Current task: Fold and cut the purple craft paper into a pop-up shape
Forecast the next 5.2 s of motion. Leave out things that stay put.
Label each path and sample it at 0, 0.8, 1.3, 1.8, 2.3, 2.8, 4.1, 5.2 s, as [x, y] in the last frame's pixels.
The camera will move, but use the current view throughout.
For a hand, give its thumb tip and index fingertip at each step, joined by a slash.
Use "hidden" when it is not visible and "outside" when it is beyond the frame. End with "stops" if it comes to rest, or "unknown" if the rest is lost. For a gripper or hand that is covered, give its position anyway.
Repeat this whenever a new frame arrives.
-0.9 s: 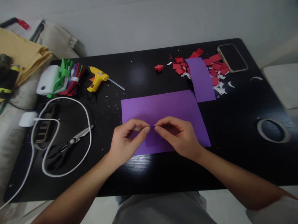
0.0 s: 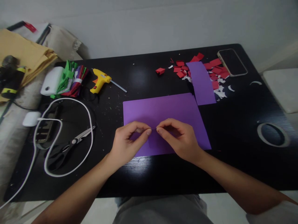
small folded purple paper strip: [154, 136] [154, 136] [153, 134] [153, 134] [153, 134] [153, 134] [151, 124] [153, 138]
left hand: [149, 130]/[150, 131] [150, 131]/[151, 132] [149, 128]/[150, 129] [148, 128]/[149, 130] [148, 128]/[148, 130] [146, 122]/[145, 129] [147, 123]/[145, 122] [143, 131]/[151, 129]
right hand: [157, 129]/[156, 130] [156, 130]/[156, 130] [155, 129]/[157, 129] [155, 129]/[156, 129] [156, 128]/[156, 128] [159, 129]/[153, 128] [152, 135]/[154, 125] [156, 131]/[159, 124]

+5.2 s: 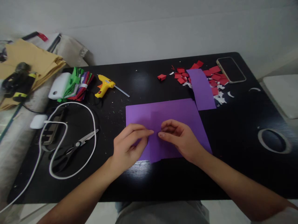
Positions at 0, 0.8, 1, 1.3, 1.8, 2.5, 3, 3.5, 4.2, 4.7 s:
small folded purple paper strip: [155, 142] [155, 129] [156, 129] [157, 130] [158, 128] [161, 128] [159, 129] stops
left hand: [145, 135]/[153, 133] [153, 135]/[149, 139] [153, 136]/[150, 139] [153, 136]/[150, 140] [152, 136]/[151, 141] [155, 138]/[154, 138] [155, 137]/[153, 140] [153, 135]/[151, 140] [154, 135]/[150, 140] [153, 134]/[151, 136]

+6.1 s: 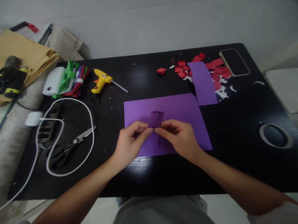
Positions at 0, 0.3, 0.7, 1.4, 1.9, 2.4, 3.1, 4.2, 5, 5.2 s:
small folded purple paper strip: [155, 126] [153, 125] [149, 127] [148, 126] [149, 126] [155, 127] [155, 127] [155, 127] [157, 137] [156, 137]
left hand: [152, 130]/[151, 132] [150, 128]/[147, 124] [157, 133]/[153, 136] [155, 131]/[150, 138] [154, 133]/[146, 141] [152, 130]/[149, 132] [149, 129]/[150, 133] [150, 132]/[149, 129] [146, 132]/[153, 133] [145, 134]/[154, 134]
right hand: [153, 130]/[159, 130] [153, 131]/[157, 126] [154, 132]/[158, 123] [154, 133]/[159, 126] [156, 129]/[160, 122] [153, 131]/[158, 128] [153, 133]/[158, 130] [157, 133]/[160, 130] [160, 131]/[157, 128] [156, 133]/[156, 126]

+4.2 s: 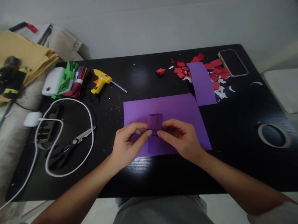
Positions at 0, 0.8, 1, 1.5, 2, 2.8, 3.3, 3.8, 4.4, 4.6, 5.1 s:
small folded purple paper strip: [155, 128] [156, 137] [155, 137] stops
left hand: [150, 132]/[149, 129] [146, 132]/[152, 133] [144, 134]/[153, 134] [151, 132]/[152, 130] [151, 132]/[152, 130] [150, 133]/[152, 133] [150, 132]/[150, 134] [151, 133]/[152, 134] [151, 134]/[152, 135] [151, 134]/[152, 136] [149, 132]/[150, 135]
right hand: [157, 133]/[160, 130] [160, 131]/[156, 128] [155, 133]/[156, 127] [154, 133]/[155, 127] [155, 132]/[155, 129] [155, 133]/[155, 132] [155, 132]/[155, 131] [156, 132]/[156, 133] [156, 134]/[156, 135] [155, 134]/[155, 135] [157, 131]/[158, 133]

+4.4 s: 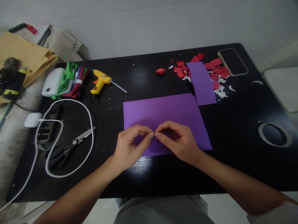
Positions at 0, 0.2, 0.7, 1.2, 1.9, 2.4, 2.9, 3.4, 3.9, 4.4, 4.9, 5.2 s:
small folded purple paper strip: [155, 137] [155, 137] [154, 136] [154, 137] [152, 134] [157, 133] [153, 128] [152, 129] [153, 134] [154, 132] stops
left hand: [151, 134]/[152, 135] [151, 134]/[152, 136] [149, 132]/[150, 135] [149, 130]/[149, 132] [145, 124]/[146, 131] [148, 127]/[149, 121] [153, 132]/[149, 125] [148, 127]/[142, 122] [150, 130]/[141, 116] [151, 132]/[143, 118] [152, 132]/[144, 119] [152, 132]/[148, 121]
right hand: [156, 134]/[156, 135] [155, 134]/[155, 135] [157, 131]/[158, 133] [158, 128]/[158, 130] [160, 134]/[155, 132] [158, 131]/[155, 124] [158, 129]/[153, 120] [158, 131]/[157, 124] [153, 137]/[159, 129] [155, 133]/[162, 127] [154, 131]/[158, 123] [152, 133]/[158, 128]

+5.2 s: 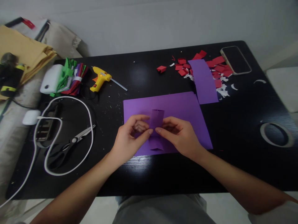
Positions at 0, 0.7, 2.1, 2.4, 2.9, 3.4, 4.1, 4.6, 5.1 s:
left hand: [152, 130]/[149, 119] [152, 131]/[150, 130] [151, 133]/[151, 128] [151, 131]/[151, 127] [152, 131]/[152, 129] [151, 130]/[151, 129] [150, 132]/[153, 129] [152, 132]/[152, 133] [151, 132]/[151, 132]

